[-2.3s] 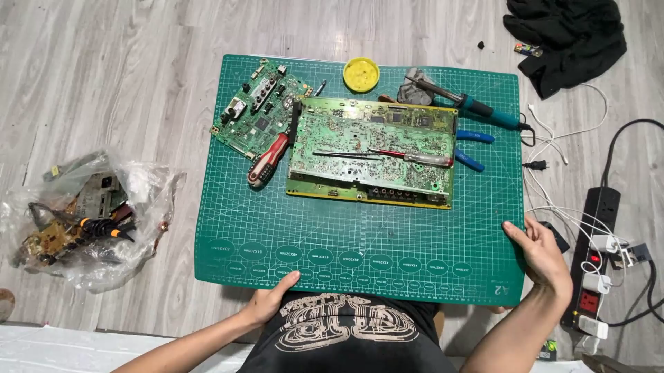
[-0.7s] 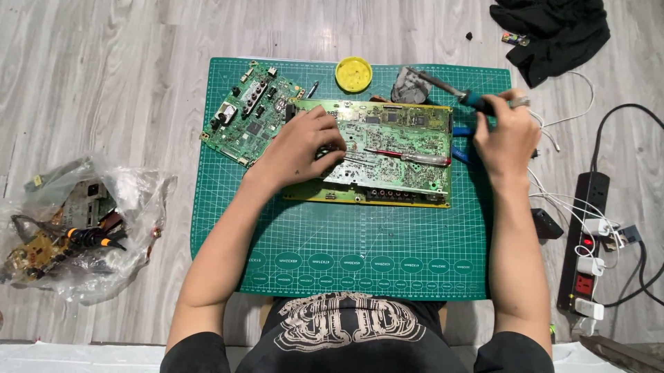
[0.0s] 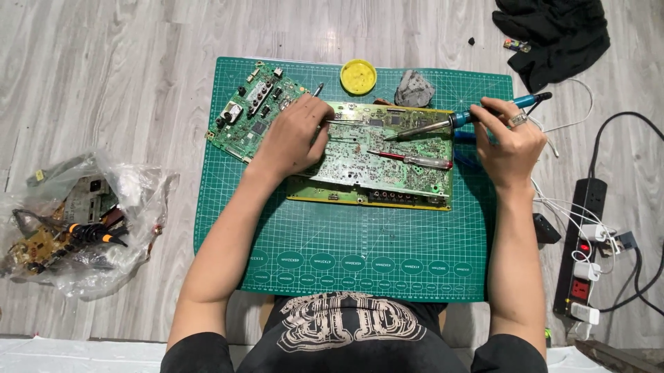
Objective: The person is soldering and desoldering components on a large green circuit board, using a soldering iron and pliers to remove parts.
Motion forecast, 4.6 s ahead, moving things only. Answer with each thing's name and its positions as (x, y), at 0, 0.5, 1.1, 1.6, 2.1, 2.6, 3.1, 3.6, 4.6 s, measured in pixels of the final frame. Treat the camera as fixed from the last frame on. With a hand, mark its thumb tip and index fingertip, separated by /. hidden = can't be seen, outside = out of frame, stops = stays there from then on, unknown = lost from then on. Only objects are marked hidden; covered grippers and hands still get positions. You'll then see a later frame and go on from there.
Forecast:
teal-handled soldering iron: (463, 118) (472, 108) (473, 112) (474, 111) (467, 113) (470, 112) (474, 111) (475, 112) (486, 111)
metal tweezers: (334, 121) (342, 123) (344, 128) (349, 129) (348, 128) (343, 128) (342, 126) (342, 130) (325, 111)
left hand: (325, 123)/(327, 117) (331, 130)/(337, 117) (336, 129)/(341, 123) (340, 132)/(344, 129) (340, 129)/(343, 128) (337, 129)/(339, 127) (334, 128)/(338, 123) (334, 133)/(340, 126) (322, 117)/(327, 107)
right hand: (480, 115)/(473, 107) (492, 107)/(484, 98) (491, 113)/(481, 104) (494, 109)/(483, 101) (492, 110)/(475, 104) (494, 108)/(479, 104) (497, 105)/(484, 101) (494, 111)/(484, 102) (499, 115)/(505, 101)

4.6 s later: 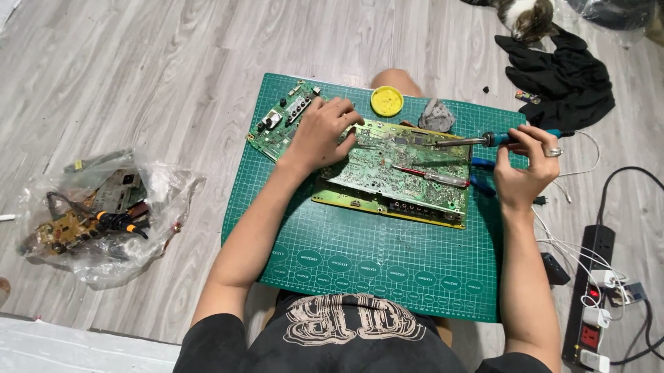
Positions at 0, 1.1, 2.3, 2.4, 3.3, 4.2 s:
teal-handled soldering iron: (495, 139) (481, 132) (490, 130) (493, 127) (487, 132) (487, 151)
metal tweezers: (355, 125) (351, 112) (360, 71) (359, 71) (372, 127) (365, 138)
left hand: (352, 131)/(357, 122) (344, 118)/(354, 111) (355, 76)/(352, 77) (355, 76)/(353, 77) (366, 127)/(368, 124) (363, 137)/(364, 135)
right hand: (506, 144)/(511, 131) (492, 137)/(495, 124) (503, 138)/(506, 120) (505, 135)/(515, 113) (492, 124)/(503, 122) (486, 135)/(487, 145)

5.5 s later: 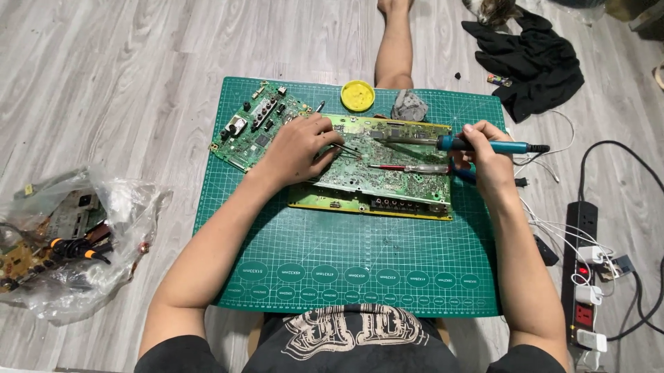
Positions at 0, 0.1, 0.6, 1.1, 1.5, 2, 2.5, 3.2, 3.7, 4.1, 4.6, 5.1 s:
teal-handled soldering iron: (456, 144) (457, 149) (455, 152) (458, 159) (454, 160) (460, 162) (475, 166) (479, 128) (482, 120) (459, 122) (450, 126) (449, 126)
metal tweezers: (338, 146) (339, 146) (340, 154) (340, 154) (343, 159) (344, 164) (350, 169) (348, 165) (347, 165) (348, 166) (349, 164) (340, 145)
left hand: (338, 147)/(337, 144) (338, 148)/(335, 144) (339, 154)/(336, 152) (339, 155)/(336, 152) (340, 160)/(336, 157) (340, 164)/(338, 160) (347, 168)/(346, 165) (343, 166)/(344, 159) (342, 166)/(345, 158) (343, 167)/(346, 159) (347, 164)/(343, 161) (340, 145)/(345, 142)
right hand: (467, 124)/(461, 139) (466, 127)/(463, 144) (465, 130)/(460, 148) (458, 139)/(461, 152) (452, 143)/(456, 154) (458, 142)/(471, 153) (473, 147)/(483, 148) (488, 129)/(492, 126) (511, 124)/(489, 123) (484, 126)/(467, 126) (479, 131)/(458, 139) (438, 154)/(427, 161)

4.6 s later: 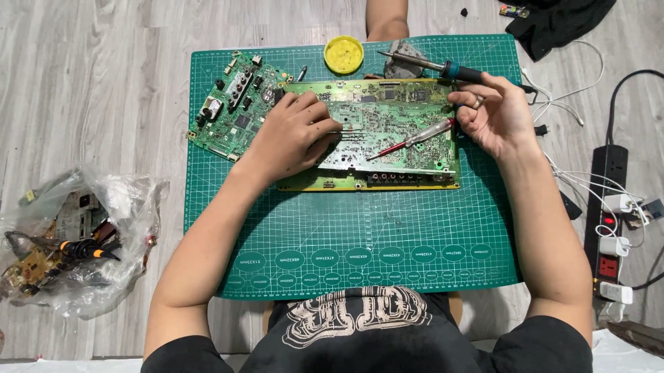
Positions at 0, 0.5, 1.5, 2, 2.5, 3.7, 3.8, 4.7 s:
metal tweezers: (338, 132) (326, 111) (311, 97) (312, 96) (319, 96) (317, 94) (317, 95) (326, 99)
red screwdriver with clear handle: (412, 141) (400, 136) (398, 135) (401, 137) (406, 124) (393, 139) stops
left hand: (336, 131)/(332, 129) (326, 111)/(331, 107) (302, 101)/(299, 96) (304, 102)/(301, 97) (313, 104)/(313, 97) (312, 101)/(311, 94) (314, 102)/(313, 93) (316, 108)/(317, 98)
right hand: (491, 73)/(466, 85) (440, 108)/(428, 118) (425, 133)/(416, 121) (424, 132)/(415, 120) (428, 123)/(422, 114) (421, 135)/(413, 125) (422, 135)/(413, 127) (417, 131)/(411, 123)

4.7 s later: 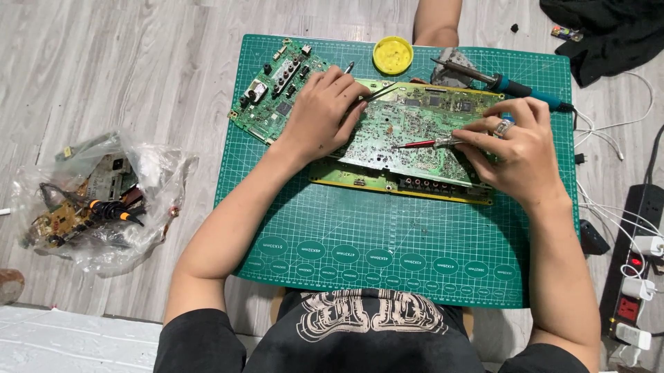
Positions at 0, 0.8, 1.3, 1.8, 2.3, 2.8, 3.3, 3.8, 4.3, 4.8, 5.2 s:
metal tweezers: (373, 95) (367, 117) (376, 110) (378, 109) (376, 107) (379, 112) stops
red screwdriver with clear handle: (437, 143) (448, 132) (463, 118) (522, 93) (546, 113) (516, 125) (513, 131) (514, 128) stops
left hand: (363, 104)/(365, 93) (372, 119)/(368, 113) (373, 111)/(371, 108) (370, 111)/(375, 104) (369, 110)/(369, 102) (372, 113)/(372, 112) (373, 114)/(373, 112) (375, 118)/(376, 113) (378, 118)/(379, 113) (374, 120)/(376, 110) (373, 121)/(377, 110)
right hand: (460, 140)/(456, 131) (466, 130)/(463, 123) (478, 124)/(479, 116) (530, 99)/(550, 94) (571, 93)/(564, 97) (565, 105)/(536, 100) (522, 120)/(529, 117) (527, 112)/(534, 109) (528, 112)/(536, 110) (528, 119)/(539, 111) (535, 117)/(546, 109)

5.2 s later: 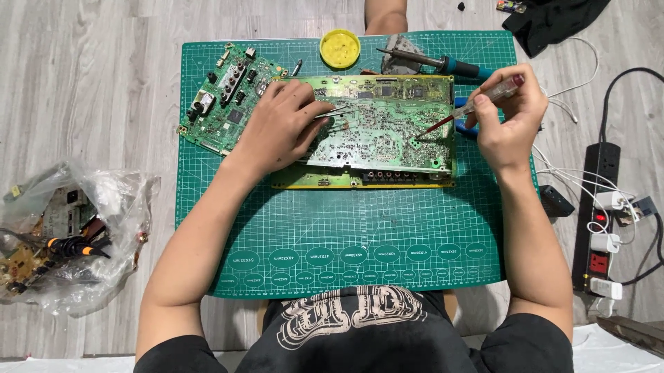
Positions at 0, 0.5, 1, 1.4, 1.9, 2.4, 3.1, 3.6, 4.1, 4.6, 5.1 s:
red screwdriver with clear handle: (466, 109) (464, 111) (464, 111) (463, 112) (465, 113) (481, 115) (479, 115) (481, 118) (475, 114) (476, 117) (468, 120)
right hand: (480, 96)/(488, 87) (477, 99)/(485, 88) (477, 99)/(484, 90) (474, 99)/(481, 90) (479, 102)/(484, 89) (502, 103)/(496, 81) (497, 102)/(485, 85) (500, 96)/(485, 83) (494, 95)/(487, 82) (484, 96)/(481, 85) (472, 97)/(478, 95)

